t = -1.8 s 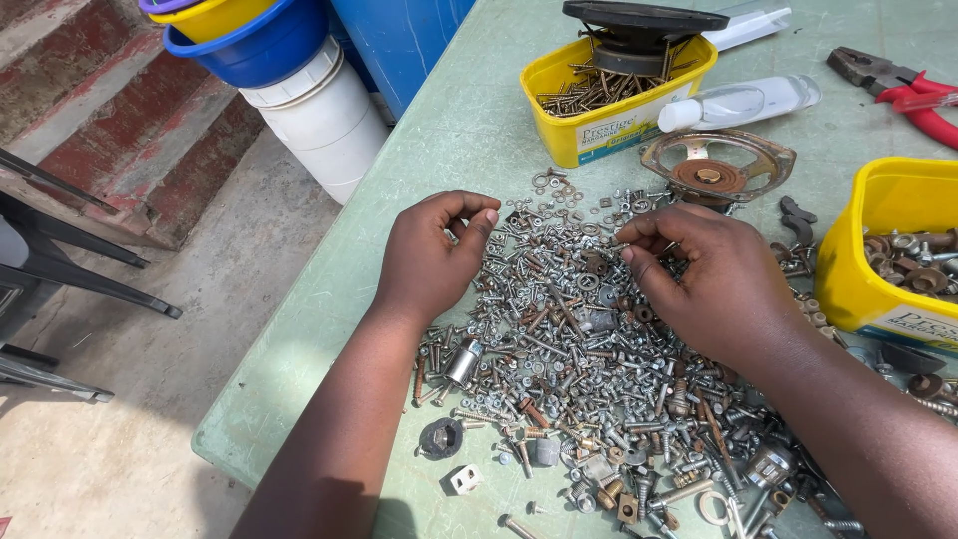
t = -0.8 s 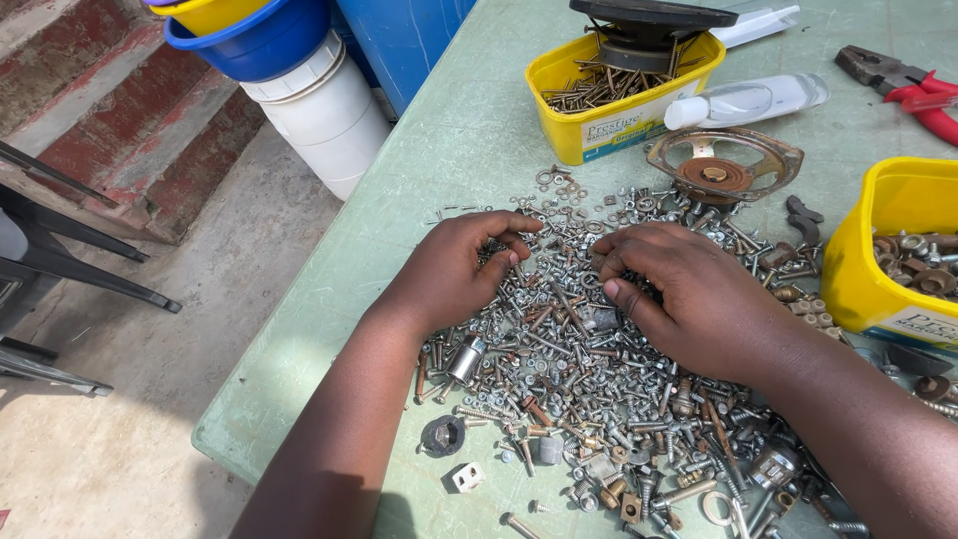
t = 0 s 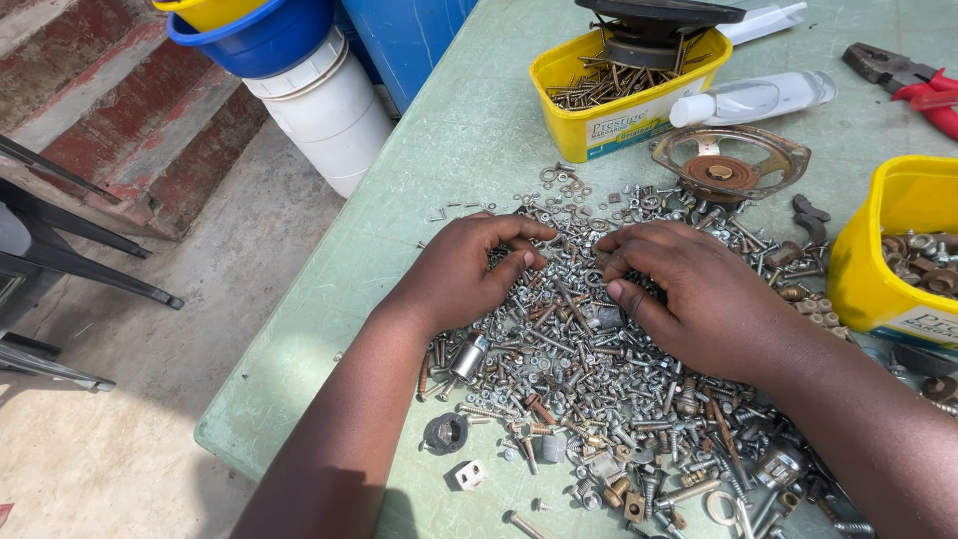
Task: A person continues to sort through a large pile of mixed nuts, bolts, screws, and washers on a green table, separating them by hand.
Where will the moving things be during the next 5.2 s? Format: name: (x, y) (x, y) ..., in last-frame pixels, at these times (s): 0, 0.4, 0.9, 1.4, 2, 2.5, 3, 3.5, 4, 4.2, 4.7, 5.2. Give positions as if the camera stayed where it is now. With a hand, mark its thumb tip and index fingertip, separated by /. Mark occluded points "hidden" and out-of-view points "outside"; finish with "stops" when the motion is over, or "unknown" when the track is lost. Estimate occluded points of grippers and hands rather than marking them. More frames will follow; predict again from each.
tiny metal nut: hidden hidden hidden hidden hidden hidden hidden hidden (566, 245) (590, 262) stops
left hand: (529, 254)/(554, 235) (470, 203)/(490, 194) (443, 202)/(473, 190) (484, 246)/(484, 230) (463, 241)/(488, 222) (476, 261)/(481, 264) (461, 251)/(474, 258) (460, 272)/(450, 281) (560, 249)/(561, 244) (583, 268)/(592, 262) (585, 268)/(590, 261) (592, 271)/(599, 260)
right hand: (613, 289)/(608, 283) (615, 288)/(607, 279) (617, 286)/(611, 283) (618, 287)/(611, 280) (615, 288)/(610, 282) (620, 289)/(614, 286) (617, 288)/(611, 284) (614, 290)/(611, 284) (606, 278)/(603, 260) (602, 275)/(602, 260) stops

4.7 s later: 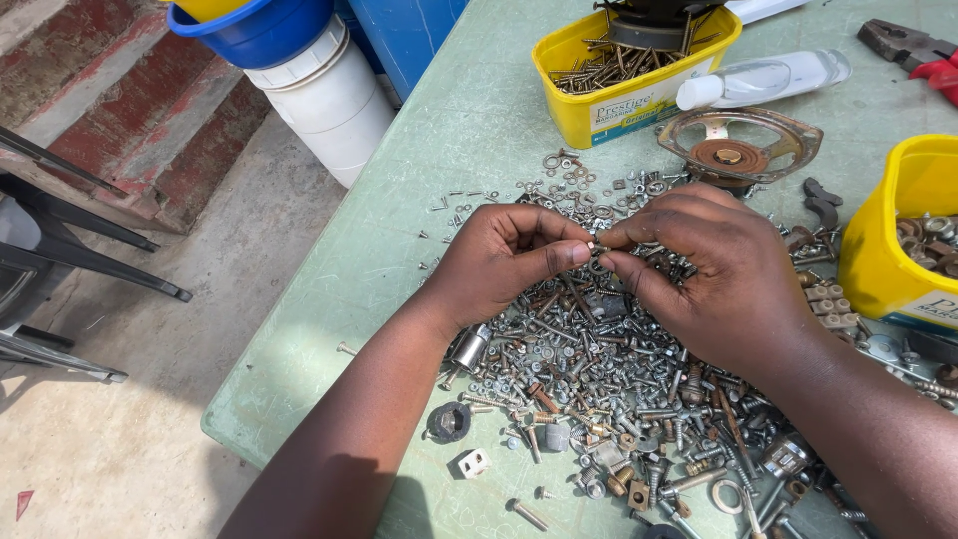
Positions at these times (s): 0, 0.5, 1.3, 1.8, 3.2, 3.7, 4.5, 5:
left hand: (585, 253)/(591, 246) (592, 256)/(600, 245) (599, 259)/(605, 244) (603, 261)/(609, 247) (487, 202)/(499, 214) (485, 256)/(487, 264) (469, 247)/(479, 258) (500, 251)/(501, 253)
right hand: (601, 259)/(606, 243) (597, 258)/(604, 242) (611, 263)/(615, 254) (610, 259)/(621, 256) (627, 253)/(633, 251) (622, 256)/(625, 252) stops

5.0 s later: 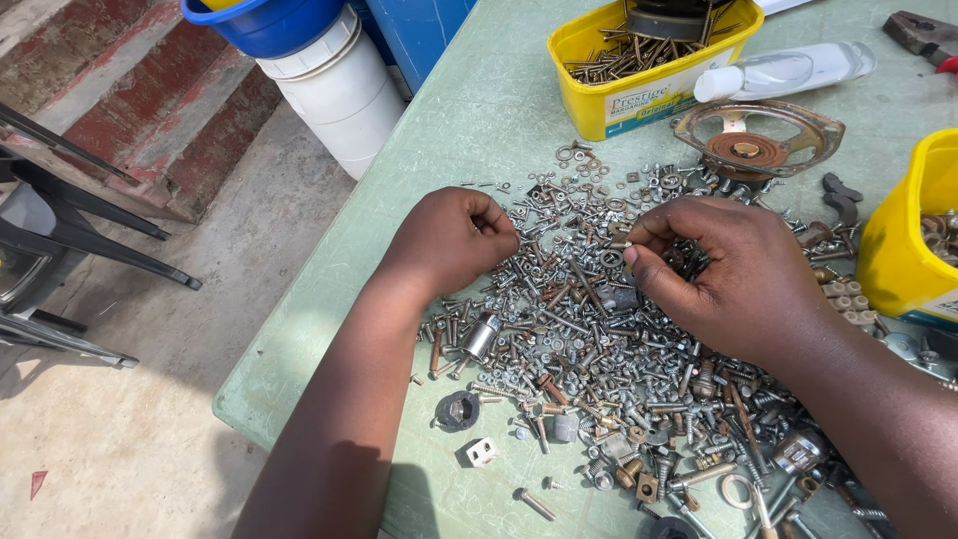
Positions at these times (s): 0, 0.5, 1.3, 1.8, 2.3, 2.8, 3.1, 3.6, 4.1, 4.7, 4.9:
tiny metal nut: hidden (603, 232) (617, 232) (618, 245) (614, 254) hidden hidden hidden hidden hidden hidden
left hand: (511, 242)/(512, 245) (594, 235)/(601, 235) (608, 235)/(611, 239) (616, 253)/(621, 243) (614, 260)/(617, 248) (565, 246)/(565, 255) (460, 163)/(475, 169) (475, 191)/(482, 191) (450, 194)/(465, 188) (440, 183)/(458, 185) (425, 192)/(444, 192)
right hand: (631, 255)/(632, 248) (636, 237)/(632, 232) (638, 234)/(634, 243) (635, 238)/(637, 264) (624, 259)/(629, 262) (639, 253)/(640, 246) (634, 257)/(637, 248) stops

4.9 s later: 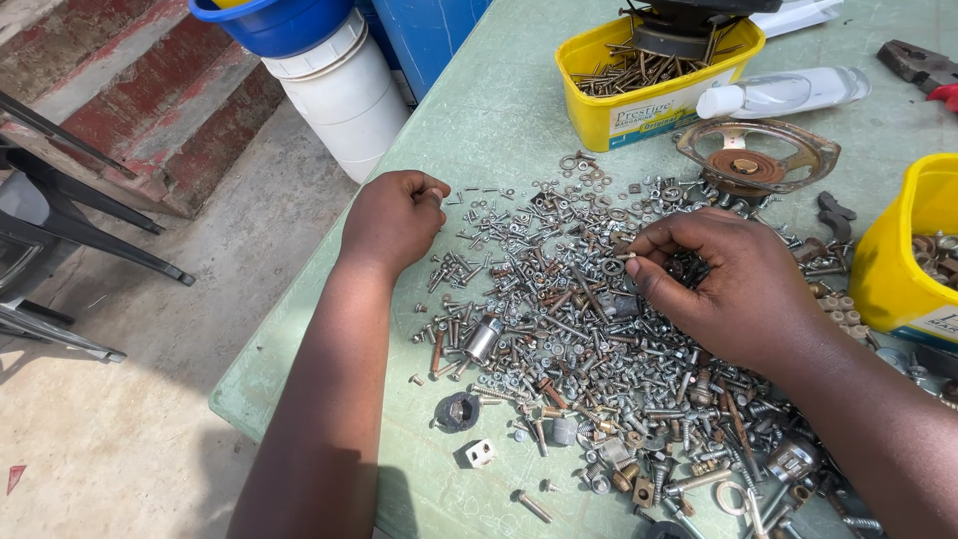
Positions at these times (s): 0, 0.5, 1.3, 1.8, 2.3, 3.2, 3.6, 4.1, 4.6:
small brass-coloured screw: (626, 256) (628, 252) (654, 225) (652, 229) (651, 229) (646, 231) stops
left hand: (431, 194)/(450, 196) (438, 205)/(460, 201) (477, 220)/(520, 197) (482, 209)/(516, 203) (505, 253)/(528, 233) (506, 263)/(521, 266) (504, 266)/(524, 266) (512, 264)/(517, 268) (548, 224)/(549, 234)
right hand: (634, 267)/(636, 256) (637, 263)/(639, 250) (668, 229)/(668, 226) (662, 234)/(666, 233) (660, 236)/(665, 232) (655, 238)/(662, 237) (653, 238)/(661, 239) (652, 238)/(660, 237) (650, 245)/(655, 237)

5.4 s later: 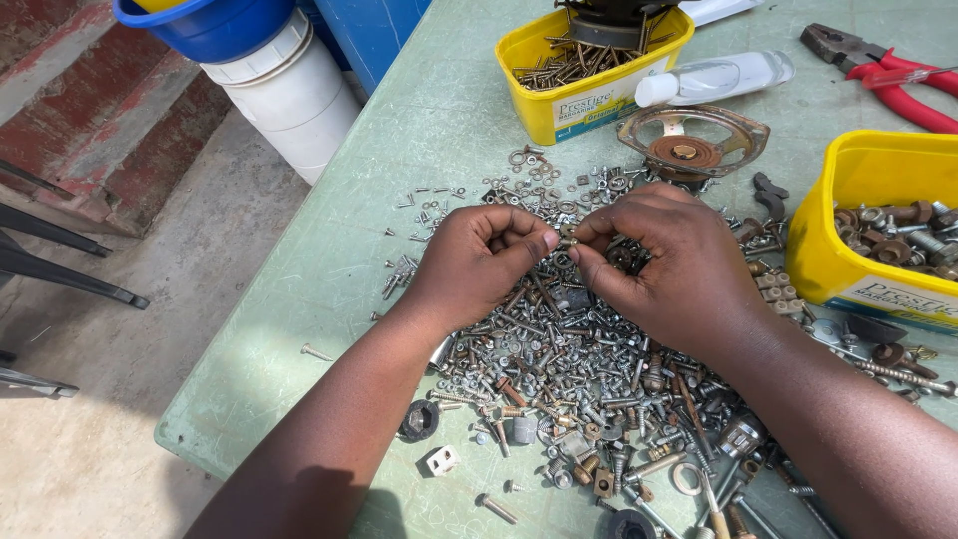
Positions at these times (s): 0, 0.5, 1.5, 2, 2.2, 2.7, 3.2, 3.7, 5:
left hand: (552, 238)/(554, 242) (556, 253)/(555, 248) (558, 257)/(557, 249) (554, 254)/(564, 243) (558, 250)/(560, 259) stops

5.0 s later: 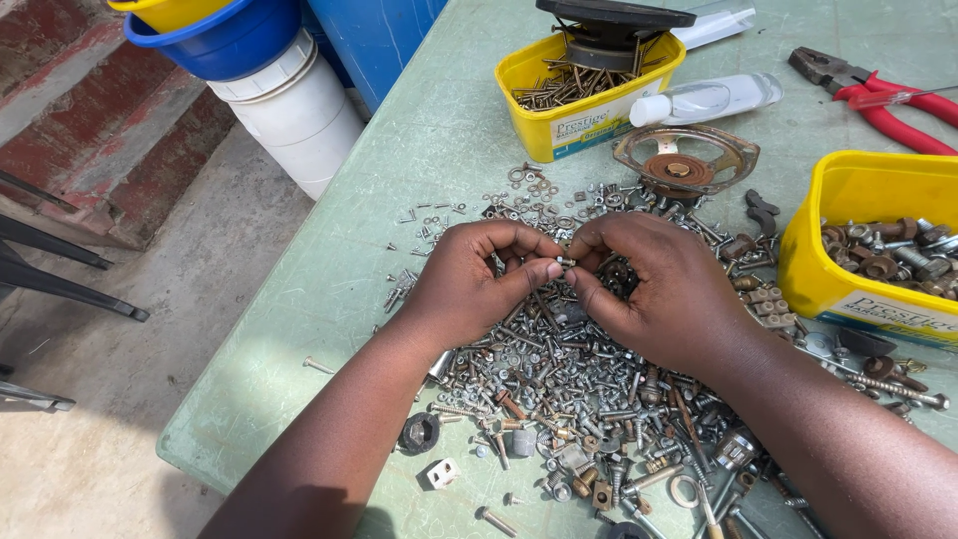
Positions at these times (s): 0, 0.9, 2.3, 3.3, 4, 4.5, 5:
right hand: (572, 278)/(576, 259) (570, 272)/(577, 266) (572, 265)/(579, 268) (579, 280)/(577, 263) (579, 276)/(578, 261) (577, 271)/(580, 267) (587, 250)/(574, 263)

